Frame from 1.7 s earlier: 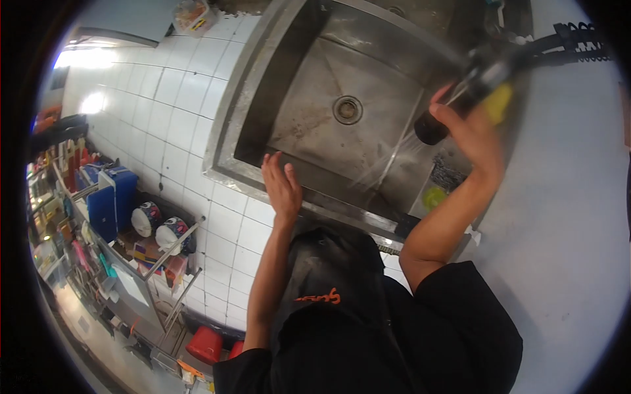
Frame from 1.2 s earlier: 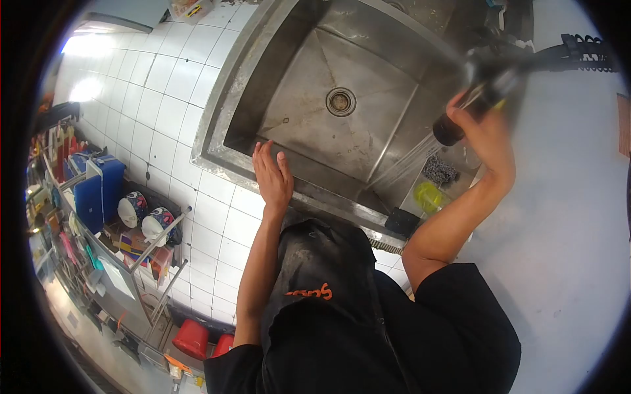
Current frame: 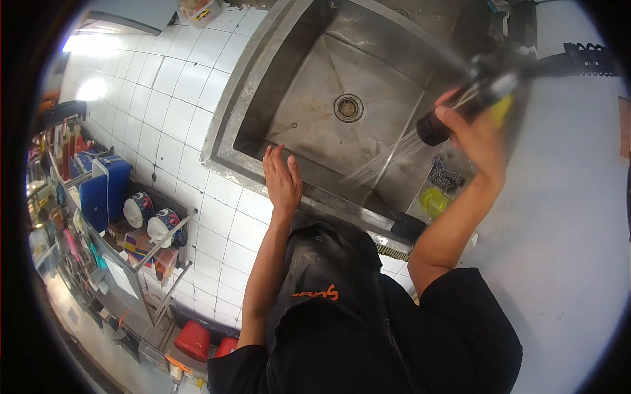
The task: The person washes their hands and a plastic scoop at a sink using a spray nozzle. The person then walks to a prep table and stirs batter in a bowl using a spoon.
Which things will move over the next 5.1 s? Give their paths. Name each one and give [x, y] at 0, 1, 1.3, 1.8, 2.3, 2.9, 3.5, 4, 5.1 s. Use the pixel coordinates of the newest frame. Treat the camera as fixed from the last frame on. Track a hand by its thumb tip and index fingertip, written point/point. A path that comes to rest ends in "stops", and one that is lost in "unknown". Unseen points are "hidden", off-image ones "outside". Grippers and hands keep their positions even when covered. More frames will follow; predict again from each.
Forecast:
black spray nozzle: [463, 106] [462, 92] [462, 81] [467, 102] [465, 96] [463, 76] [468, 77] [466, 102] [463, 85]
left hand: [292, 157]/[282, 147] [292, 157]/[282, 147] [292, 157]/[282, 147] [292, 157]/[283, 146] [236, 191]/[230, 181] [249, 278]/[253, 284] [255, 276]/[259, 281] stops
right hand: [443, 109]/[445, 107] [441, 89]/[444, 90] [441, 78]/[444, 79] [447, 103]/[450, 102] [444, 95]/[447, 96] [440, 73]/[447, 76] [445, 75]/[451, 75] [446, 103]/[449, 100] [442, 83]/[446, 82]

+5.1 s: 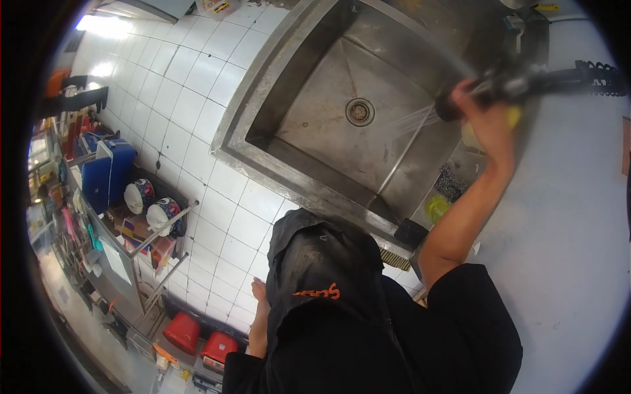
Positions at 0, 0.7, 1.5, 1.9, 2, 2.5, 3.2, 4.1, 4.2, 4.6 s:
black spray nozzle: [477, 97] [478, 96] [483, 107] [479, 103] [480, 101] [481, 109] [482, 111] [498, 126] [496, 125] [485, 116]
right hand: [458, 93]/[461, 92] [460, 92]/[463, 91] [465, 106]/[469, 103] [460, 101]/[463, 97] [460, 99]/[464, 95] [462, 108]/[464, 104] [463, 111]/[465, 107] [481, 129]/[484, 125] [479, 128]/[482, 124] [465, 117]/[467, 114]

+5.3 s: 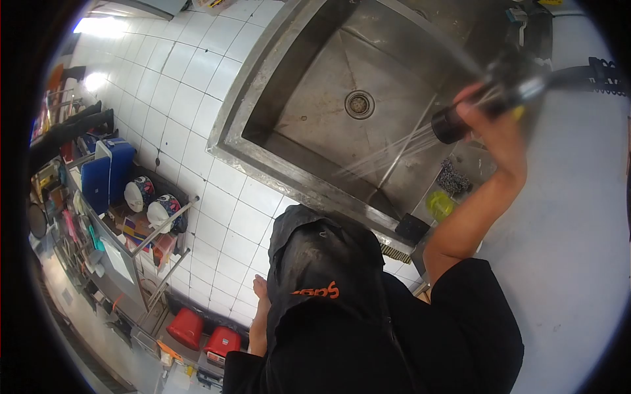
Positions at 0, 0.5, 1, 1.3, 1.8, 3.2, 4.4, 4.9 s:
black spray nozzle: [481, 107] [489, 112] [486, 97] [487, 91] [483, 92] [486, 95] [485, 107] [482, 103]
right hand: [463, 106]/[463, 102] [468, 113]/[470, 108] [467, 93]/[472, 90] [469, 89]/[475, 86] [464, 89]/[467, 85] [466, 93]/[470, 90] [466, 107]/[469, 104] [462, 101]/[465, 98]

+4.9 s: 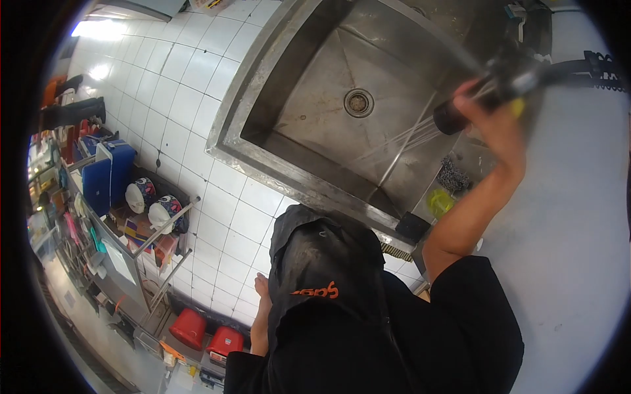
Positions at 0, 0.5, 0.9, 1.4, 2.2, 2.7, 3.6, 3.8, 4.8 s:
black spray nozzle: [480, 99] [484, 101] [486, 96] [487, 108] [492, 112] [492, 111] [463, 66] [463, 67] [458, 65]
right hand: [460, 98]/[463, 95] [464, 100]/[469, 97] [467, 94]/[471, 92] [468, 109]/[473, 105] [474, 112]/[479, 110] [473, 111]/[478, 110] [439, 52]/[438, 53] [440, 54]/[440, 55] [436, 51]/[433, 50]

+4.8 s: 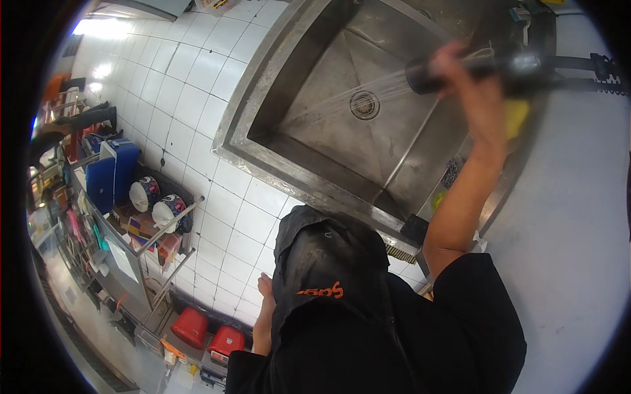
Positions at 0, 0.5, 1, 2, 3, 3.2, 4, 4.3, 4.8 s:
right hand: [445, 56]/[441, 55] [444, 54]/[442, 54] [452, 56]/[454, 58] [444, 50]/[444, 52] stops

